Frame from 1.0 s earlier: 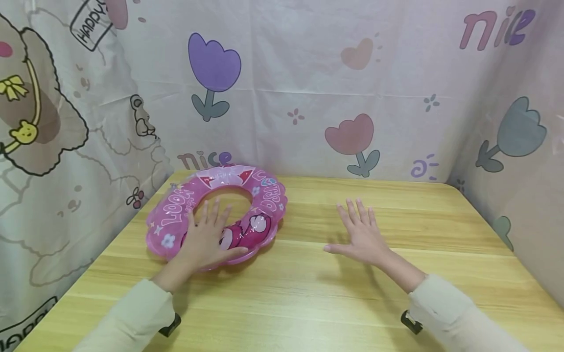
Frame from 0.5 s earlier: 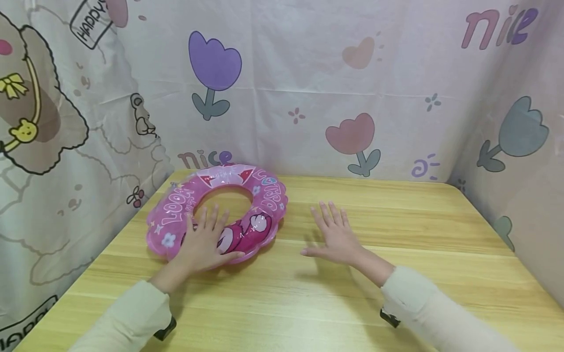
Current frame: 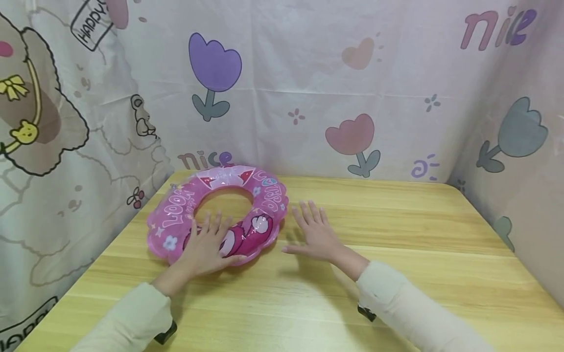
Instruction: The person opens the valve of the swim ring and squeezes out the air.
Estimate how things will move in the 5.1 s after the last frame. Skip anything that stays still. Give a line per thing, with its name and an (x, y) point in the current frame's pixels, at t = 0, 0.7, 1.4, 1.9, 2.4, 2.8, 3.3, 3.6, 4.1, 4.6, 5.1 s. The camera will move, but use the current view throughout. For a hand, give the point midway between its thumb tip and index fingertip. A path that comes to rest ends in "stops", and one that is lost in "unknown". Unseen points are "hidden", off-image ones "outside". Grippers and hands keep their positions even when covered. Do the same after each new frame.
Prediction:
pink inflatable swim ring: (219, 216) (225, 220) (237, 223) (238, 223) (247, 226) (256, 227) (271, 230) (279, 231) (289, 233) (295, 233) (301, 233)
left hand: (229, 239) (240, 246) (253, 252) (247, 243) (234, 235) (233, 232) (234, 237) (241, 239) (253, 243) (264, 244) (275, 248)
right hand: (282, 228) (268, 225) (274, 224) (275, 225) unknown

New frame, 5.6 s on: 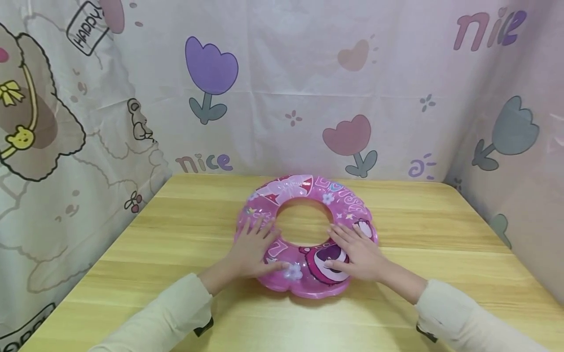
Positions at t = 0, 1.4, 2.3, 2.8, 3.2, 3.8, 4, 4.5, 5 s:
pink inflatable swim ring: (307, 235) (327, 235) stops
left hand: (280, 248) (300, 254) (264, 218) (265, 220) (263, 220) stops
right hand: (322, 248) (354, 239) (337, 245) (337, 248) (337, 250) stops

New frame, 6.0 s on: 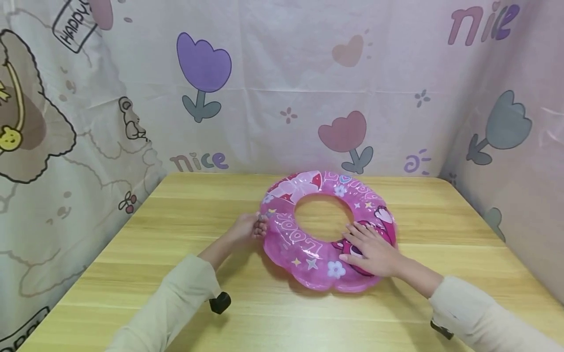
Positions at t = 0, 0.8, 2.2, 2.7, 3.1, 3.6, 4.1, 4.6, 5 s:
left hand: (258, 219) (282, 226) (318, 250) (317, 253) (317, 256) (317, 258) unknown

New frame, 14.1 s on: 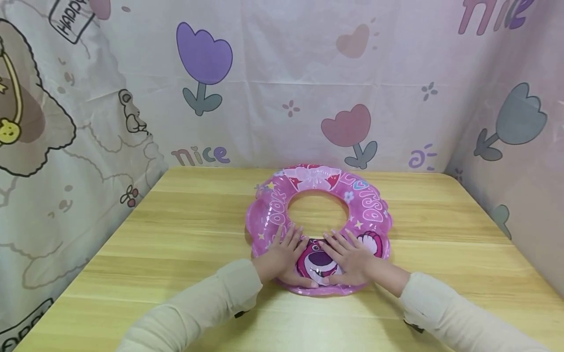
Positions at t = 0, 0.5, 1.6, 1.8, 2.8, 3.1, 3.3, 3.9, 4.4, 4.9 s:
pink inflatable swim ring: (318, 228) (318, 228) (314, 232) (313, 233) (305, 224) stops
left hand: (307, 263) (307, 263) (292, 261) unknown
right hand: (316, 263) (317, 265) (316, 258) (319, 254) (327, 240) (328, 234) (325, 233) (323, 240) (322, 244) (322, 247)

